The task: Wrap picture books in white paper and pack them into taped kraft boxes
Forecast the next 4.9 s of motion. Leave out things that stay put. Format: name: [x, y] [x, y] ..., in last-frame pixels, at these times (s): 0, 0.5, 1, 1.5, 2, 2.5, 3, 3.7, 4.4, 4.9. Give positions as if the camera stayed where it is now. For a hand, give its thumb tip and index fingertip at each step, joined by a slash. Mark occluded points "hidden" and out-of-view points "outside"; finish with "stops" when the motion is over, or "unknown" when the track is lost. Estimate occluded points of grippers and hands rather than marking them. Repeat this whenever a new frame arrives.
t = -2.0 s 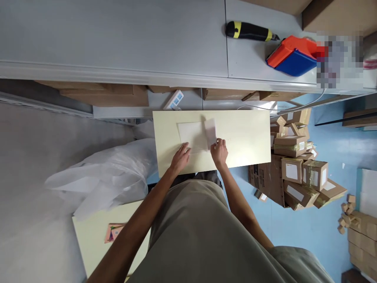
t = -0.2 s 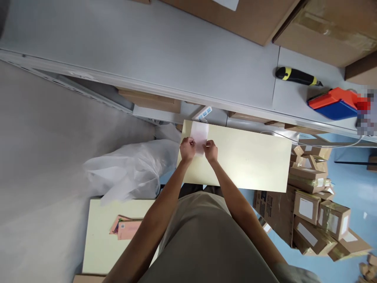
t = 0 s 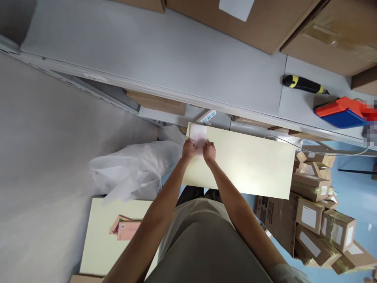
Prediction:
small kraft box with white labels: hidden outside outside outside [124, 282] outside [126, 281] [219, 214] [241, 168] [241, 161]
left hand: [195, 147]/[196, 142] [193, 175]/[196, 172] [179, 242]/[180, 241] outside outside outside outside outside/[209, 270] [237, 182]/[230, 169] [246, 170]/[243, 159]
right hand: [205, 146]/[203, 145] [204, 167]/[202, 165] [197, 222]/[195, 219] outside outside outside outside [276, 271]/[267, 246] [281, 198]/[273, 190] [281, 182]/[270, 176]

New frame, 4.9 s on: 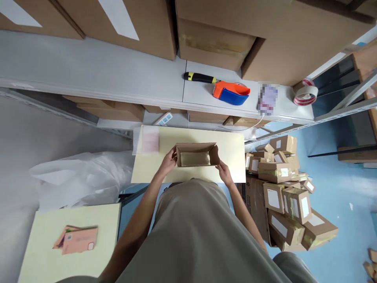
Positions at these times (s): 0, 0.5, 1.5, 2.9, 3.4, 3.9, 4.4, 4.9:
orange and blue tape dispenser: [232, 93] [232, 93] [232, 93] [232, 93] [232, 93] [232, 93] [229, 92] [213, 124]
left hand: [182, 156]/[182, 147] [184, 152]/[182, 147] [188, 166]/[180, 144] [183, 152]/[184, 151] [182, 149]/[182, 149] [184, 145]/[185, 145] [210, 103]/[214, 101] [202, 140]/[200, 137]
right hand: [216, 162]/[212, 160] [220, 152]/[215, 153] [211, 168]/[212, 158] [217, 153]/[215, 153] [216, 151]/[215, 152] [220, 146]/[219, 146] [224, 100]/[232, 89] [210, 132]/[214, 127]

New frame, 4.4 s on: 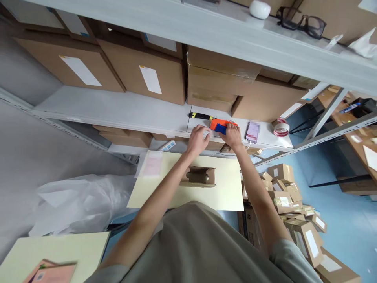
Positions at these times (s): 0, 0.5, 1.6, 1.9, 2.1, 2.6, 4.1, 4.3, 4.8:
small kraft box with white labels: [199, 177] [199, 177] [199, 177] [199, 177] [199, 177] [199, 177] [188, 174] [190, 176] [194, 178]
orange and blue tape dispenser: [223, 126] [210, 149] [185, 179] [183, 185] [178, 189] [179, 195] [185, 173] [183, 174] [200, 176]
left hand: [207, 134]/[210, 132] [200, 160]/[199, 158] [168, 182]/[170, 175] [163, 188]/[167, 180] [158, 188]/[164, 181] [166, 184]/[170, 188] [187, 185]/[183, 162] [190, 182]/[191, 167] [189, 182]/[191, 170]
right hand: [219, 132]/[225, 124] [207, 155]/[210, 151] [185, 188]/[191, 177] [184, 195]/[189, 186] [181, 199]/[187, 188] [174, 196]/[189, 198] [178, 173]/[192, 176] [175, 174]/[191, 177] [191, 177]/[208, 180]

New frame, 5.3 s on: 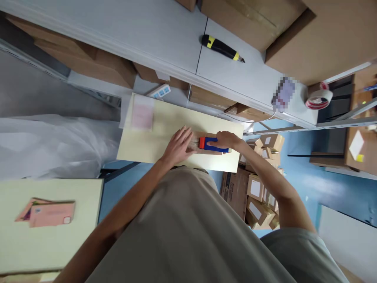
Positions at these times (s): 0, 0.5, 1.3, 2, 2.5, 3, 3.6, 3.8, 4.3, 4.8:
small kraft box with white labels: [197, 144] [201, 143] [208, 142] [211, 143] [217, 150] [207, 144] [205, 139] [205, 138] [198, 143] [202, 141]
orange and blue tape dispenser: [213, 144] [216, 145] [228, 146] [235, 142] [256, 79] [254, 76] stops
left hand: [195, 150]/[194, 132] [198, 148]/[195, 130] [200, 154]/[196, 129] [206, 153]/[202, 131] [249, 117]/[276, 89] [191, 134]/[191, 136] [190, 139]/[185, 144] [188, 140]/[186, 141] [176, 152]/[179, 149] [186, 133]/[184, 132]
right hand: [207, 144]/[216, 143] [214, 145]/[218, 144] [230, 147]/[233, 146] [236, 146]/[237, 148] [262, 93]/[259, 90] [240, 128]/[241, 123] [219, 140]/[217, 148] [222, 144]/[219, 147] [214, 157]/[210, 157] [217, 143]/[214, 146]

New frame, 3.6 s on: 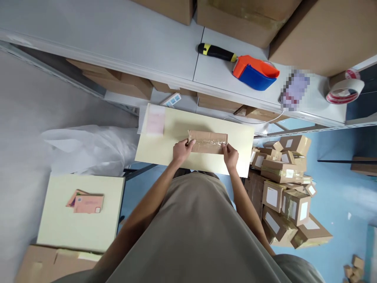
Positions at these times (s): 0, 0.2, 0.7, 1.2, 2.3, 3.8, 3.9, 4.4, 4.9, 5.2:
pink picture book wrapped in white paper: [155, 121] [155, 121] [155, 121] [155, 121] [155, 121] [157, 121] [163, 121] [232, 134] [208, 142] [207, 148]
left hand: [195, 142]/[191, 147] [192, 143]/[191, 145] [184, 155]/[187, 152] [191, 136]/[190, 135] [190, 138]/[187, 142] [150, 126]/[152, 127] [153, 126]/[156, 128] [211, 155]/[217, 149] [202, 154]/[196, 140] [202, 154]/[193, 139]
right hand: [223, 143]/[222, 151] [226, 147]/[224, 150] [221, 160]/[217, 160] [222, 146]/[220, 149] [235, 145]/[232, 150] [157, 129]/[159, 128] [160, 128]/[163, 128] [226, 140]/[229, 141] [220, 149]/[219, 145] [219, 149]/[215, 145]

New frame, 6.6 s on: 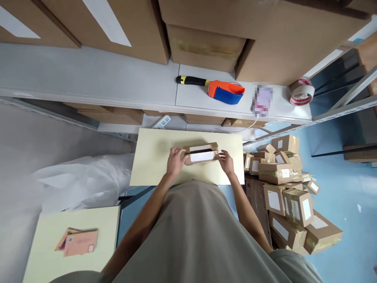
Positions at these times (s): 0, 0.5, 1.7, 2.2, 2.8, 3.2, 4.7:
orange and blue tape dispenser: [226, 92] [226, 92] [224, 91] [221, 95] [198, 146] [194, 154] [202, 172]
left hand: [186, 156]/[186, 150] [184, 154]/[186, 154] [209, 113]/[212, 111] [206, 119]/[209, 116] [187, 158]/[188, 156] [173, 161]/[172, 152] [162, 160]/[168, 162]
right hand: [218, 155]/[220, 150] [217, 157]/[214, 155] [219, 104]/[227, 91] [220, 104]/[224, 96] [191, 152]/[196, 148] [185, 161]/[193, 156] [187, 175]/[202, 174]

